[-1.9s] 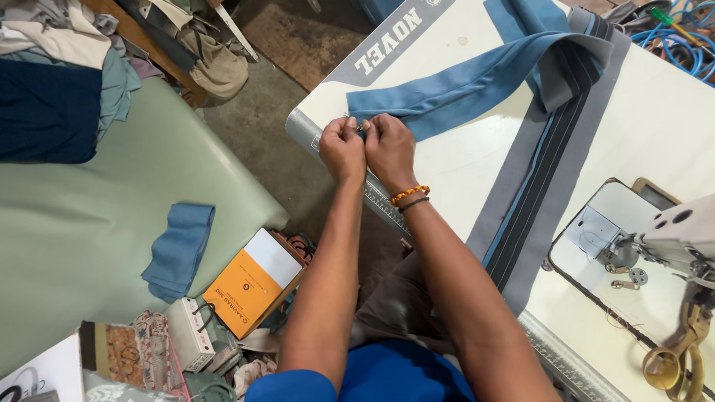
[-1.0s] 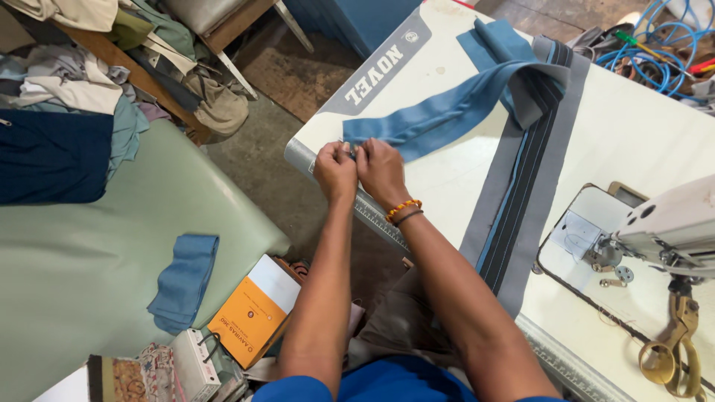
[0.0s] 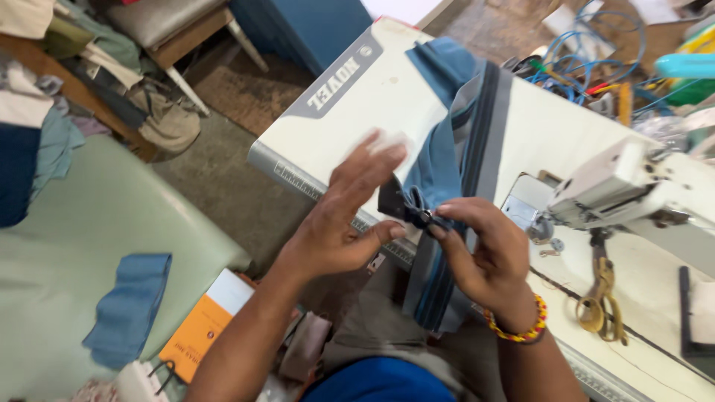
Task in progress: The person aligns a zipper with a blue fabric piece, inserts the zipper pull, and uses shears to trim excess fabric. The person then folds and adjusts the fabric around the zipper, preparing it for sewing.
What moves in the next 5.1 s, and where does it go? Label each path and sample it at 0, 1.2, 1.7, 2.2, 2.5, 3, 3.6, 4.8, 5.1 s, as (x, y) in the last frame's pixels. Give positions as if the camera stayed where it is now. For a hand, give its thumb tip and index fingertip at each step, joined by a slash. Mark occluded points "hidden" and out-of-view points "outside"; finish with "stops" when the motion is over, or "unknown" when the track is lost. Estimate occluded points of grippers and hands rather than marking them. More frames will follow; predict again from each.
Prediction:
blue fabric strip with zipper: (441, 151) (460, 261) (452, 262) (446, 258) (442, 266) (439, 283) (455, 298) (434, 273) (431, 277)
left hand: (400, 218)/(403, 182) outside/(468, 398) (451, 399)/outside (439, 389)/(450, 391) (439, 396)/(448, 394) outside outside outside outside
right hand: (447, 228)/(448, 211) outside/(516, 381) (482, 401)/(512, 394) (469, 393)/(495, 366) (463, 397)/(477, 392) outside outside outside outside

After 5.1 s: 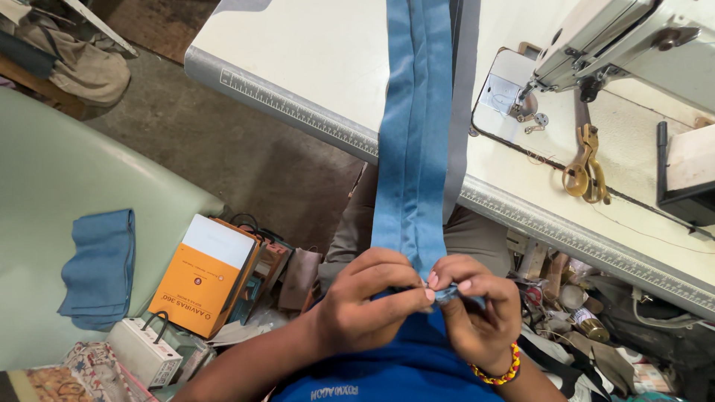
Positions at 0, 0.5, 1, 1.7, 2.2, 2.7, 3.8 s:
blue fabric strip with zipper: (413, 151) (414, 151) (413, 144) (417, 188) (413, 181) (400, 158) (223, 187)
left hand: (416, 296)/(428, 294) (408, 276)/(404, 266) (386, 265)/(385, 254) (363, 370)/(364, 333) (332, 305)/(329, 282) (297, 309)/(308, 265) outside
right hand: (440, 296)/(465, 285) (421, 285)/(461, 257) (402, 267)/(412, 251) (402, 331)/(401, 315) (344, 301)/(349, 299) (344, 304)/(345, 272) (337, 165)/(311, 99)

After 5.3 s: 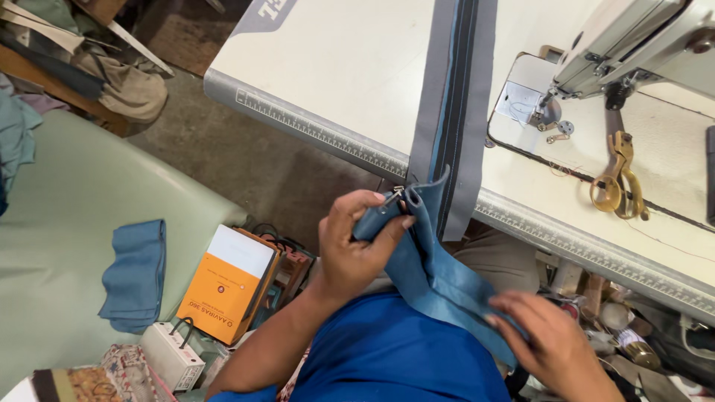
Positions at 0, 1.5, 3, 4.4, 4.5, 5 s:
blue fabric strip with zipper: (438, 279) (445, 296) (473, 346) (462, 321) (453, 303) (450, 304)
left hand: (405, 220)/(379, 193) (410, 271)/(413, 255) (435, 308)/(434, 307) (426, 276)/(421, 273) (427, 253)/(416, 242) (420, 274)/(417, 263)
right hand: (497, 329)/(500, 309) (434, 285)/(429, 259) (447, 306)/(460, 302) (455, 269)/(453, 267) (457, 242)/(446, 217) (435, 283)/(454, 245)

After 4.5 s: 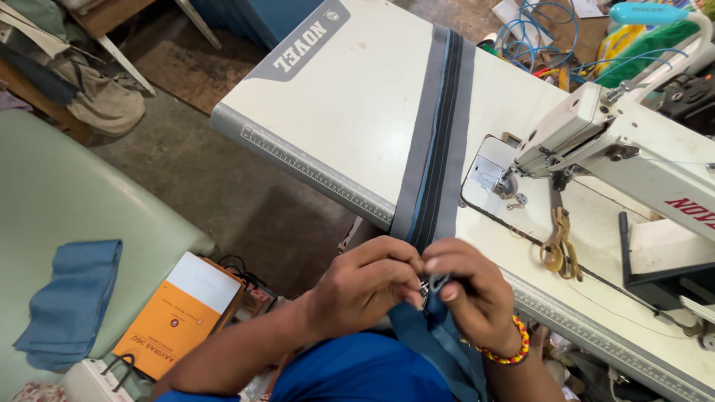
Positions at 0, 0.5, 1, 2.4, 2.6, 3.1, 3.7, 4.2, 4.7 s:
blue fabric strip with zipper: (438, 341) (432, 343) (441, 353) hidden (461, 339) (419, 322) (393, 309) (453, 308) (424, 314)
left hand: (418, 293)/(411, 283) (407, 314)/(406, 302) (404, 328)/(409, 322) (406, 361)/(416, 357) (405, 282)/(411, 275) (391, 285)/(409, 260) (373, 283)/(364, 288) (336, 279)/(330, 287) (321, 320)/(321, 324)
right hand: (441, 286)/(432, 263) (416, 324)/(438, 289) (434, 336)/(432, 317) (435, 372)/(428, 356) (440, 292)/(446, 258) (414, 285)/(421, 272) (388, 288)/(393, 274) (368, 292)/(383, 283) (332, 332)/(345, 320)

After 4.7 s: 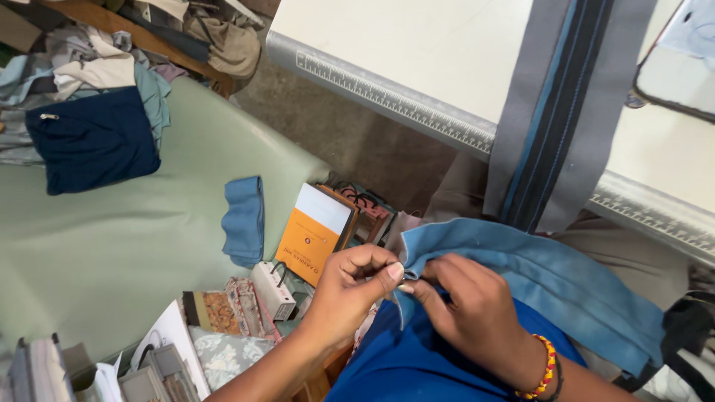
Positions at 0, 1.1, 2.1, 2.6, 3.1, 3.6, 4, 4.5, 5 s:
blue fabric strip with zipper: (536, 274) (530, 268) (531, 269) (534, 269) (541, 271) (564, 284) (560, 289) (573, 289) (590, 301)
left hand: (400, 271)/(401, 273) (378, 254)/(377, 253) (378, 230)/(389, 232) (393, 242)/(390, 231) (390, 222)/(387, 214) (407, 211)/(405, 208) (415, 208)/(417, 207) (422, 200)/(420, 203) (443, 209)/(446, 219)
right hand: (407, 288)/(423, 275) (398, 273)/(403, 273) (404, 254)/(403, 259) (401, 253)/(403, 249) (404, 239)/(410, 243) (418, 236)/(428, 244) (428, 235)/(436, 244) (432, 233)/(441, 240) (470, 241)/(483, 224)

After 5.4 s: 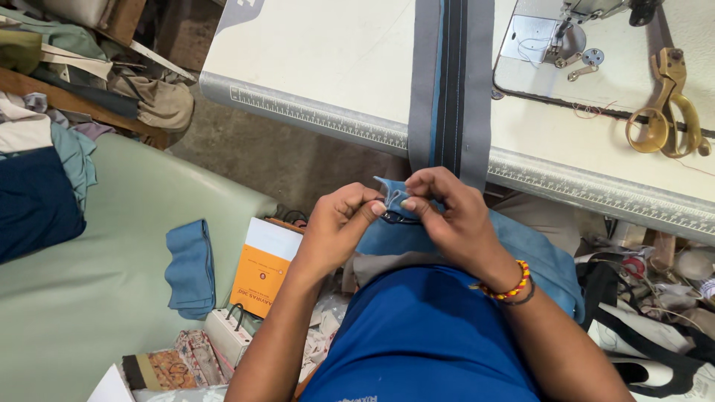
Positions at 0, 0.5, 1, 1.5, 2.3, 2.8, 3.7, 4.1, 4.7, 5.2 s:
blue fabric strip with zipper: (508, 240) (507, 239) (509, 237) (506, 241) (498, 242) (504, 240) (476, 239) (467, 234) (455, 230) (460, 235)
left hand: (381, 206)/(384, 206) (385, 208)/(374, 205) (388, 222)/(374, 220) (384, 212)/(388, 215) (383, 240)/(390, 212) (377, 240)/(394, 228) (358, 268)/(378, 242) (359, 274)/(375, 250) (361, 272)/(371, 248) (361, 266)/(361, 264)
right hand: (410, 202)/(412, 188) (399, 211)/(401, 184) (401, 204)/(402, 185) (406, 207)/(419, 193) (409, 207)/(414, 187) (406, 210)/(407, 191) (382, 264)/(391, 256) (379, 271)/(381, 265) (377, 263)/(379, 259) (371, 267)/(375, 263)

